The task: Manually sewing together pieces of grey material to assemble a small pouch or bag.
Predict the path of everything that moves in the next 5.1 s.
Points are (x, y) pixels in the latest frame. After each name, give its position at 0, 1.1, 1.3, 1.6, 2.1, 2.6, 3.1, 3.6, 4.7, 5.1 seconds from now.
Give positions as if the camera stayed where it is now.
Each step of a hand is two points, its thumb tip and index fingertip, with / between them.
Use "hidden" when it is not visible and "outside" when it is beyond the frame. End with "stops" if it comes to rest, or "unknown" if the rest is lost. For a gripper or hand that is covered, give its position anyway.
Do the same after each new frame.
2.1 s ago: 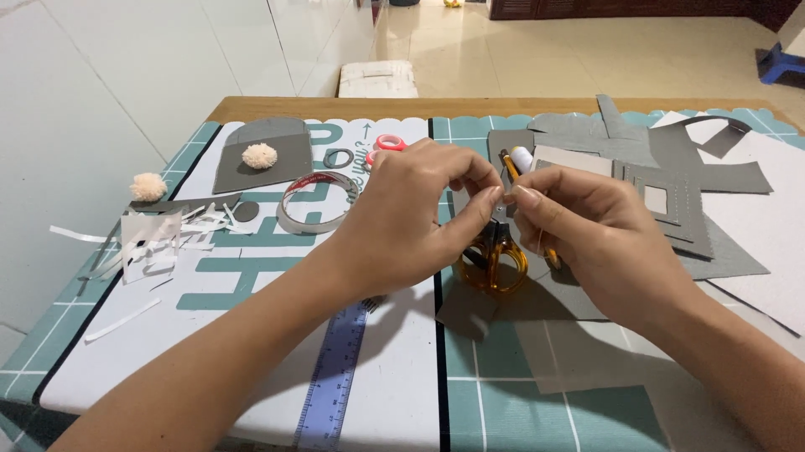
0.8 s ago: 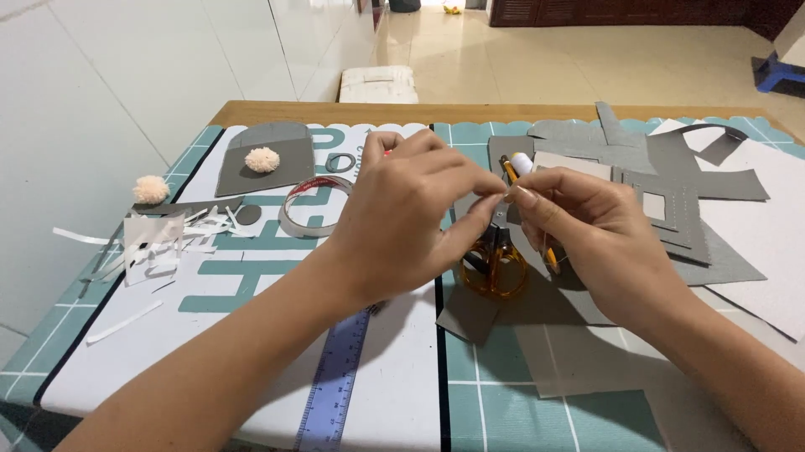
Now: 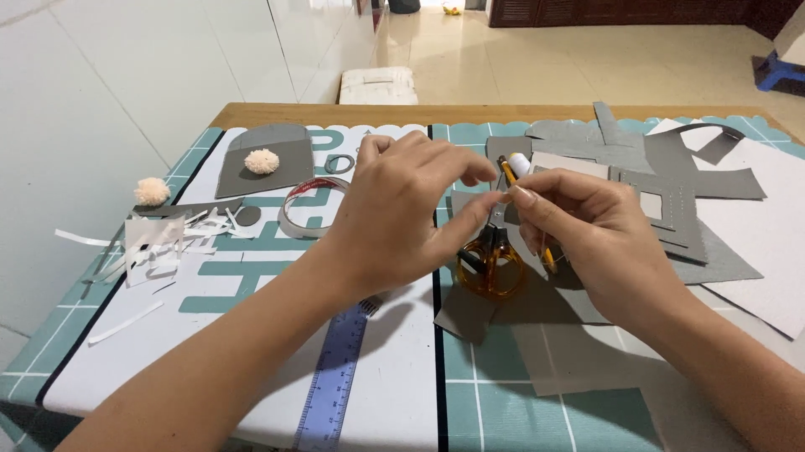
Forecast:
left hand: (496, 201)/(489, 186) (499, 182)/(498, 192) (488, 177)/(481, 191) (476, 156)/(475, 188) (516, 234)/(534, 210) (515, 246)/(526, 249) (522, 258)/(522, 269) (525, 263)/(525, 275) (499, 207)/(498, 211) (494, 193)/(492, 200)

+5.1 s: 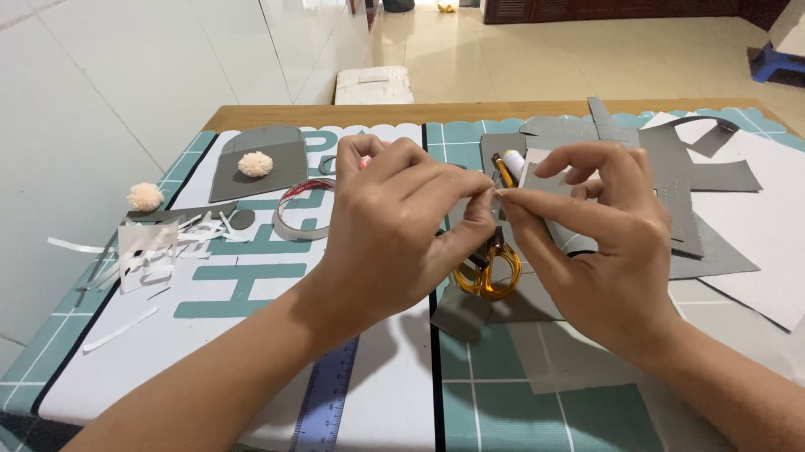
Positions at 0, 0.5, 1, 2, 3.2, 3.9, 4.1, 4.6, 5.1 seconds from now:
sewing needle with white thread: (496, 191) (500, 190) (506, 199) (516, 191) (511, 188) (491, 198) stops
left hand: (486, 191)/(483, 197) (493, 195)/(489, 197) (496, 213)/(499, 211) (513, 237)/(520, 247) (500, 187)/(513, 181) (486, 189)/(474, 211) (486, 188)/(474, 210) (478, 167)/(487, 174) (478, 187)/(473, 199)
right hand: (511, 197)/(502, 195) (516, 209)/(487, 206) (514, 209)/(488, 212) (534, 186)/(508, 189) (519, 203)/(495, 233) (496, 223)/(492, 256) (499, 222)/(484, 244) (505, 204)/(502, 235) (498, 220)/(485, 240)

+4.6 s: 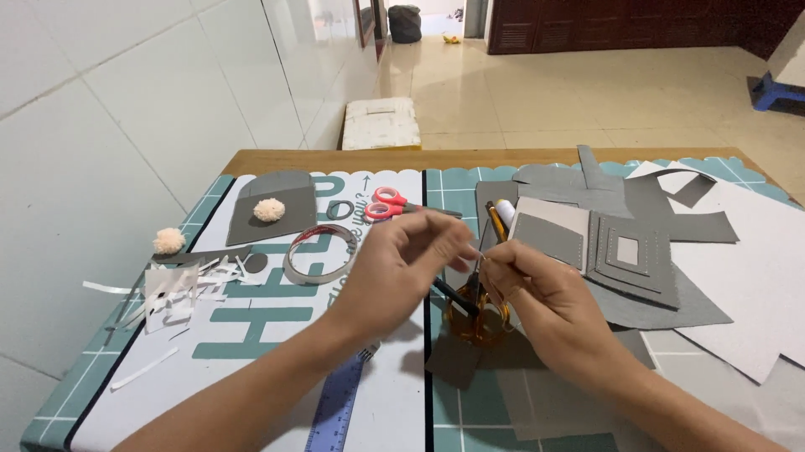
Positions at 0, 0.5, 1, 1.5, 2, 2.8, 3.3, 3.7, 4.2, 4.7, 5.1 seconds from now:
orange-handled scissors: (477, 308) (477, 308) (477, 308) (477, 308) (472, 302) (501, 299) (482, 240) (445, 280) (440, 285) stops
sewing needle with white thread: (479, 255) (479, 261) (467, 255) (311, 141) (319, 137) (385, 177) (408, 196) (404, 202) stops
left hand: (466, 236)/(476, 238) (466, 255)/(463, 264) (403, 195)/(407, 210) (270, 117)/(293, 133) (305, 118)/(318, 128) (383, 168)/(386, 152) (406, 187)/(393, 164) (402, 195)/(384, 182) (403, 208)/(385, 188) (399, 205)/(384, 191) (398, 204)/(381, 189)
right hand: (493, 264)/(491, 292) (487, 279)/(476, 295) (496, 274)/(491, 304) (529, 246)/(524, 284) (477, 306)/(462, 308) (513, 335)/(499, 276) (491, 272)/(492, 239) (456, 304)/(445, 309) (442, 308)/(426, 304) (436, 307)/(420, 301) (432, 305)/(416, 310)

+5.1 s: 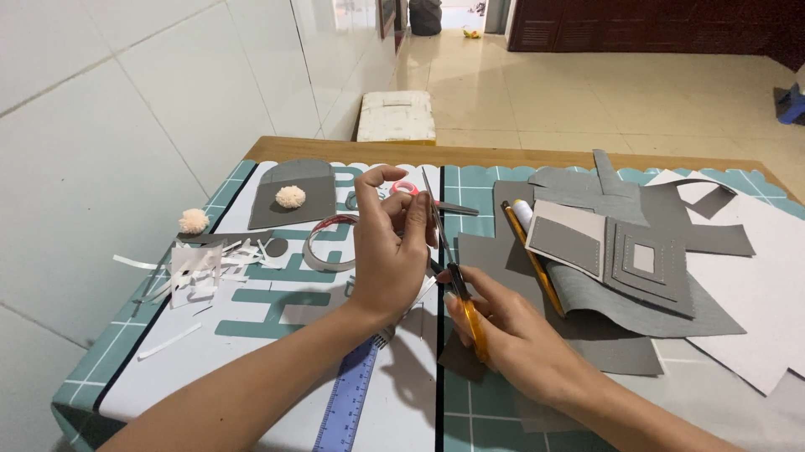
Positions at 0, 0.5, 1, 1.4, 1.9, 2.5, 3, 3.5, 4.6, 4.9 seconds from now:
orange-handled scissors: (458, 281) (459, 282) (460, 282) (484, 271) (488, 271) (496, 271) stops
small grey square of material: (462, 358) (462, 358) (462, 358) (462, 358) (462, 358) (462, 358) (462, 358) (462, 358) (481, 241) (487, 227)
sewing needle with white thread: (426, 198) (429, 200) (427, 197) (437, 201) (493, 264) (366, 157) (372, 142) (662, 116) (503, 225) (507, 217)
left hand: (422, 197)/(406, 182) (426, 199)/(410, 182) (423, 195)/(407, 183) (432, 195)/(416, 183) (498, 252)/(485, 229) (334, 114)/(329, 122) (341, 111)/(337, 119) (488, 332)/(473, 303) (462, 237)/(484, 215) (481, 233)/(476, 180)
right hand: (449, 297)/(433, 301) (451, 302)/(433, 303) (449, 295)/(431, 298) (499, 292)/(497, 285) (464, 281)/(487, 321) (515, 261)/(506, 292) (588, 167)/(579, 181) (664, 112)/(678, 119) (514, 217)/(497, 228) (521, 218)/(504, 227)

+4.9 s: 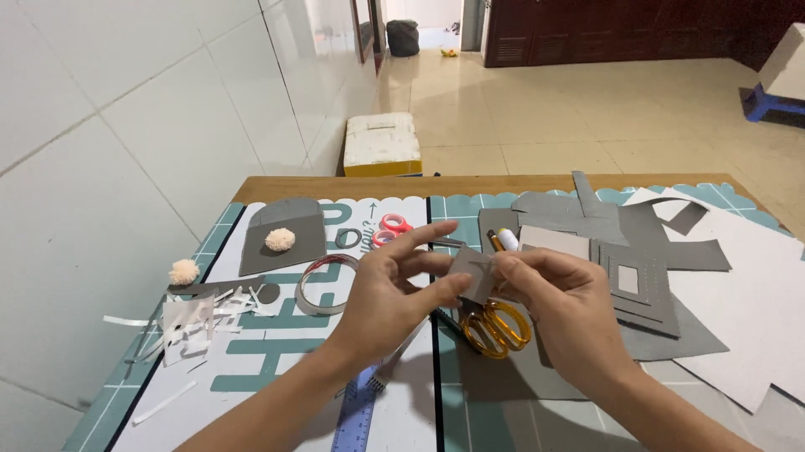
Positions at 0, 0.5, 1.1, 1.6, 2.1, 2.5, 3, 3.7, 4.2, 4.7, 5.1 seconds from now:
small grey square of material: (472, 274) (471, 283) (471, 289) (471, 291) (467, 293) (469, 292) (464, 290) (459, 306) (471, 306) (479, 294) (474, 292)
sewing needle with white thread: (491, 260) (489, 271) (488, 278) (487, 280) (481, 282) (478, 279) (492, 244) (624, 182) (633, 180) (537, 234) (487, 280)
left hand: (466, 281)/(458, 225) (461, 277)/(464, 262) (463, 276)/(466, 267) (463, 279)/(464, 267) (457, 278)/(461, 269) (458, 283)/(458, 272) (456, 278)/(470, 275) (463, 296)/(465, 293) (462, 302)/(469, 296) (462, 287)/(466, 284) (466, 286)/(469, 273)
right hand: (504, 261)/(489, 269) (494, 274)/(485, 285) (491, 284)/(487, 295) (495, 285)/(490, 298) (489, 286)/(486, 301) (486, 286)/(488, 300) (509, 250)/(487, 249) (621, 180)/(623, 199) (631, 184)/(632, 194) (545, 219)/(531, 226) (496, 284)/(497, 306)

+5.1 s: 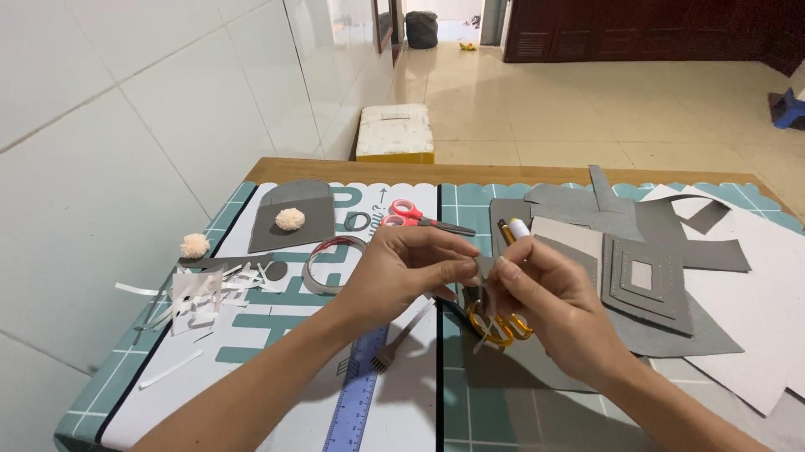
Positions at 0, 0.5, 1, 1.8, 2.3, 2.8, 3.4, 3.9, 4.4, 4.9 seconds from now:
small grey square of material: (482, 275) (477, 264) (484, 271) (485, 275) (482, 275) (481, 269) (480, 273) (487, 279) (525, 265) (505, 287)
sewing needle with white thread: (496, 264) (503, 253) (483, 263) (482, 266) (482, 267) (479, 260) (477, 273) (487, 258) (534, 231) (496, 264)
left hand: (473, 269)/(477, 256) (469, 263)/(478, 224) (471, 264)/(468, 258) (474, 268)/(473, 262) (467, 273)/(471, 263) (465, 272)/(469, 260) (467, 270)/(470, 264) (472, 281)/(481, 275) (476, 291)/(475, 263) (483, 285)/(494, 272)
right hand: (505, 268)/(504, 291) (510, 254)/(503, 276) (491, 268)/(480, 288) (491, 272)/(480, 292) (491, 276)/(478, 283) (493, 271)/(480, 271) (482, 282)/(475, 308) (493, 260)/(475, 279) (542, 226)/(535, 240) (503, 250)/(492, 273)

